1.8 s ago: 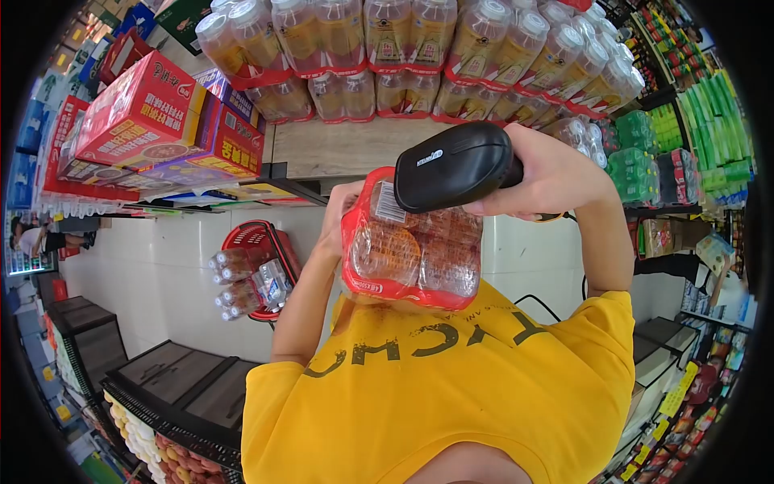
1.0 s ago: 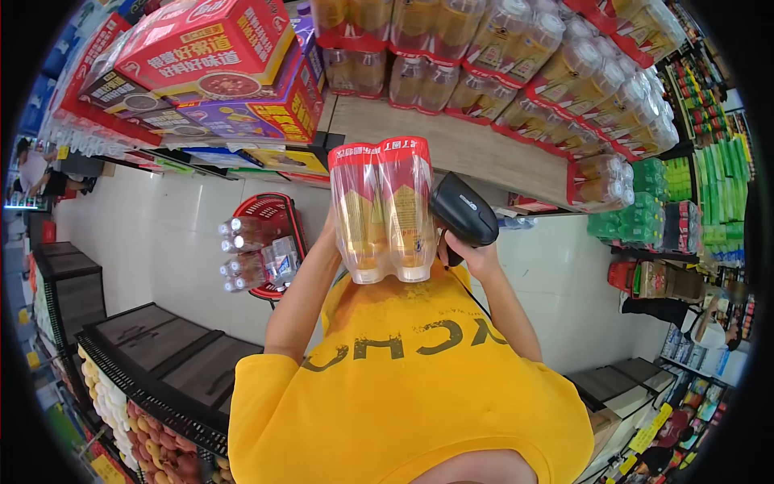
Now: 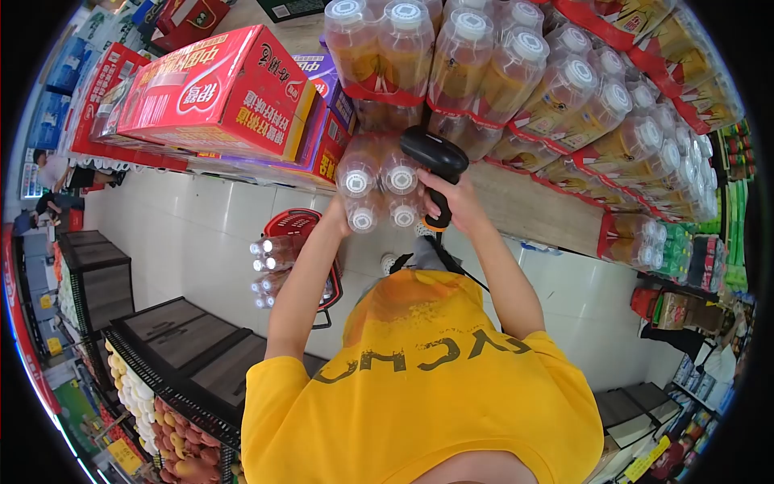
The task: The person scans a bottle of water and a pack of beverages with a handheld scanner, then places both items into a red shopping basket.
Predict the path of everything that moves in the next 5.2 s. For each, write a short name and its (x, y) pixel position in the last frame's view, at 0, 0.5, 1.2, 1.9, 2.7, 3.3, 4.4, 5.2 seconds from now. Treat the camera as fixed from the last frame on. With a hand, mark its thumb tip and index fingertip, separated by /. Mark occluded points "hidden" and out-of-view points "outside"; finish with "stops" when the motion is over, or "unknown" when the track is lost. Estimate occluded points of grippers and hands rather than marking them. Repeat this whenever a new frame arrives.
black handheld barcode scanner: (435, 160) (430, 144) (426, 168) (504, 262) (664, 310) (673, 255) (560, 363) (518, 411)
red-wrapped four-pack of yellow drinks: (380, 181) (374, 158) (373, 150) stops
red-wrapped four-pack of yellow drinks: (633, 241) (633, 241) (633, 241) (633, 241) (633, 241) (637, 243) (551, 277) (442, 365)
left hand: (362, 174)/(379, 179) (338, 180)/(365, 197) (369, 194)/(384, 191) (382, 252)/(393, 251) (490, 247)/(495, 249) (646, 233)/(640, 235) (545, 274)/(549, 270) (441, 357)/(449, 331)
right hand: (422, 175)/(423, 173) (412, 152)/(418, 155) (412, 166)/(414, 172) (487, 270)/(489, 262) (657, 303)/(656, 300) (670, 261)/(666, 256) (567, 380)/(565, 357) (516, 444)/(514, 418)

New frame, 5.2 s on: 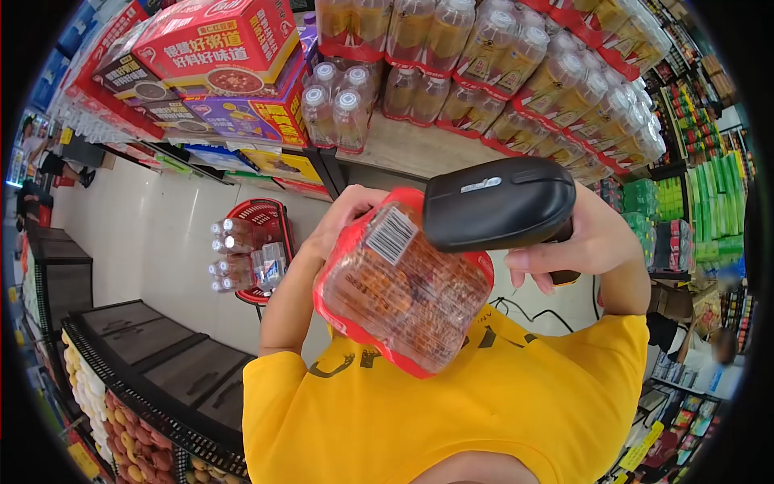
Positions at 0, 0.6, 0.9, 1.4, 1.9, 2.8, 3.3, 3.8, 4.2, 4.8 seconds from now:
black handheld barcode scanner: (498, 206) (488, 208) (485, 202) (466, 242) (451, 212) (463, 120) (466, 119) (452, 145) (443, 138) (496, 178)
red-wrapped four-pack of yellow drinks: (405, 281) (403, 273) (404, 269) (375, 224) (392, 196) (405, 143) (410, 128) (407, 124) (399, 120) (400, 120)
left hand: (402, 223)/(408, 214) (393, 226)/(411, 197) (393, 221)/(405, 197) (364, 185)/(382, 188) (373, 182)/(393, 186) (384, 136)/(397, 145) (368, 146)/(381, 165) (396, 157)/(405, 162) (391, 153)/(400, 155) (398, 160)/(405, 157)
right hand: (514, 264)/(498, 228) (503, 268)/(488, 226) (498, 261)/(486, 224) (461, 274)/(452, 242) (439, 242)/(435, 212) (451, 127)/(451, 131) (448, 126)/(451, 128) (443, 144)/(439, 142) (432, 138)/(426, 136) (487, 176)/(480, 173)

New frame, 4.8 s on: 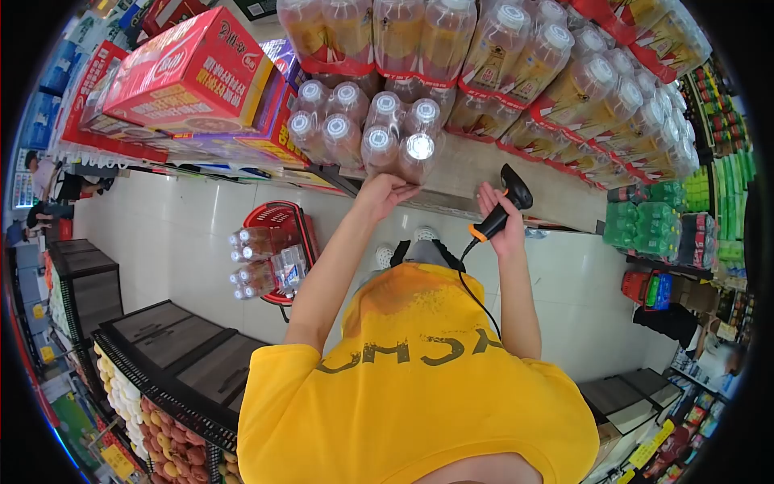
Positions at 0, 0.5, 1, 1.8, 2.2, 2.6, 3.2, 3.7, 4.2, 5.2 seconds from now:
black handheld barcode scanner: (510, 196) (508, 203) (510, 198) (464, 235) (460, 248) (480, 263) (427, 280) (404, 306) (400, 309) (385, 258)
red-wrapped four-pack of yellow drinks: (252, 280) (252, 280) (252, 280) (252, 280) (252, 280) (252, 280) (252, 280) (247, 282) (246, 281) (297, 261)
left hand: (403, 182)/(410, 175) (426, 183)/(423, 184) (421, 193)/(398, 180) (348, 315)/(351, 315) (362, 327)/(362, 325) (354, 339)/(356, 338) (251, 306)/(266, 310) (234, 288)/(242, 281) (236, 286)/(243, 287) (246, 276)/(245, 248)
right hand: (500, 194)/(494, 190) (497, 203)/(493, 202) (497, 200)/(495, 197) (457, 249)/(458, 243) (459, 262)/(463, 260) (476, 273)/(479, 272) (421, 290)/(424, 290) (401, 319)/(404, 320) (396, 319)/(400, 322) (305, 233)/(298, 236)

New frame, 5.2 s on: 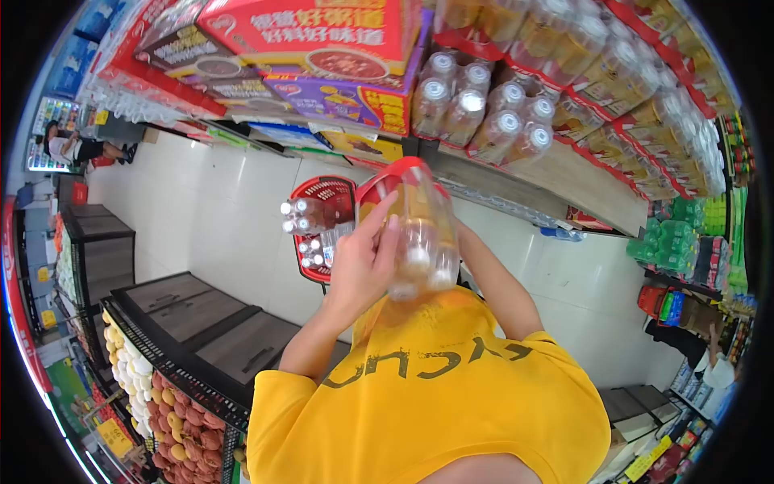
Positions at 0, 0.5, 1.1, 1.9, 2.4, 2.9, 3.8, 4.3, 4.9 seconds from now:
black handheld barcode scanner: (491, 234) (503, 184) (613, 224) (601, 281) (603, 287) (594, 289) (592, 272) (582, 274) (616, 195)
red-wrapped four-pack of yellow drinks: (411, 227) (473, 251) (477, 275) (504, 295) (505, 297) (502, 301) (473, 261) (529, 241) (565, 191)
left hand: (392, 230)/(391, 200) (464, 222)/(456, 201) (493, 238)/(488, 228) (519, 289)/(521, 251) (524, 289)/(523, 253) (517, 293)/(519, 256) (482, 212)/(481, 197) (521, 206)/(535, 221) (539, 170)/(551, 185)
right hand: (420, 200)/(404, 204) (498, 208)/(479, 199) (602, 259)/(604, 229) (596, 319)/(594, 275) (592, 328)/(605, 271) (585, 329)/(594, 275) (572, 306)/(584, 267) (560, 286)/(570, 268) (610, 195)/(607, 195)

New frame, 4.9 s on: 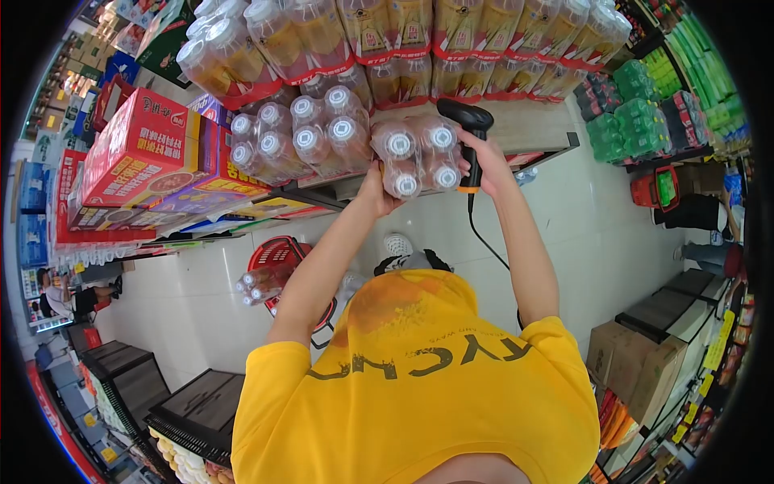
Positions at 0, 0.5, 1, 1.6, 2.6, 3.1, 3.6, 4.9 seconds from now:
black handheld barcode scanner: (467, 126) (464, 105) (486, 122) (452, 218) (407, 286) (404, 297) (406, 295) (352, 184)
red-wrapped four-pack of yellow drinks: (418, 156) (405, 116) stops
red-wrapped four-pack of yellow drinks: (259, 284) (259, 284) (259, 284) (259, 284) (259, 284) (258, 287) (253, 278) (383, 247)
left hand: (384, 153)/(409, 157) (412, 164)/(424, 155) (403, 177)/(415, 174) (321, 323)/(326, 326) (250, 309)/(259, 306) (237, 303)/(254, 296) (236, 291)/(244, 288) (389, 276)/(398, 242)
right hand: (457, 131)/(457, 133) (453, 107)/(455, 107) (467, 125)/(472, 123) (439, 230)/(442, 227) (408, 302)/(410, 301) (403, 313)/(406, 312) (404, 309)/(407, 308) (353, 218)/(341, 223)

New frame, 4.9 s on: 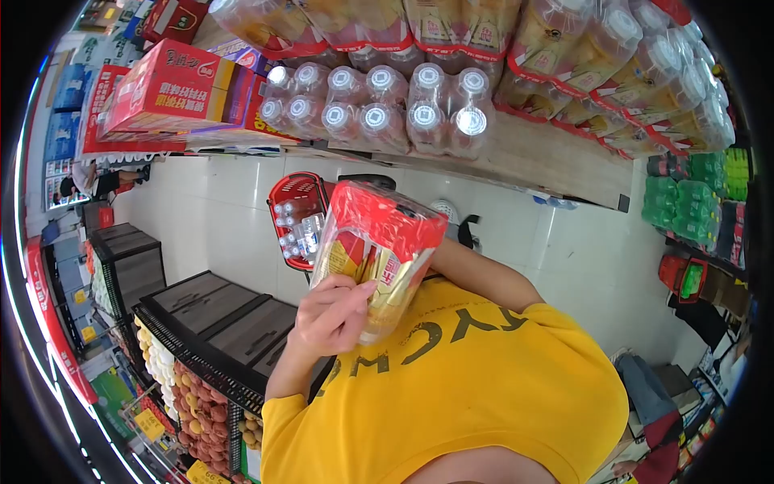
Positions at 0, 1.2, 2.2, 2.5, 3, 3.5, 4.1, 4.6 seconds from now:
black handheld barcode scanner: (369, 180) (483, 365) (488, 218) (480, 212) (506, 218) (570, 231) (564, 201) (566, 186)
red-wrapped four-pack of yellow drinks: (375, 257) (389, 301) (374, 246) (398, 258) (423, 256) (508, 222) (516, 176) (523, 136)
left hand: (358, 304)/(372, 284) (360, 267)/(362, 249) (361, 246)/(368, 241) (377, 232)/(387, 232) (395, 224)/(403, 219) (491, 192)/(508, 199) (498, 156)/(520, 173) (494, 200)/(505, 209)
right hand: (357, 217)/(346, 215) (508, 404)/(495, 376) (468, 242)/(461, 218) (449, 247)/(460, 222) (474, 242)/(484, 224) (547, 233)/(548, 225) (557, 189)/(548, 189) (564, 171)/(552, 174)

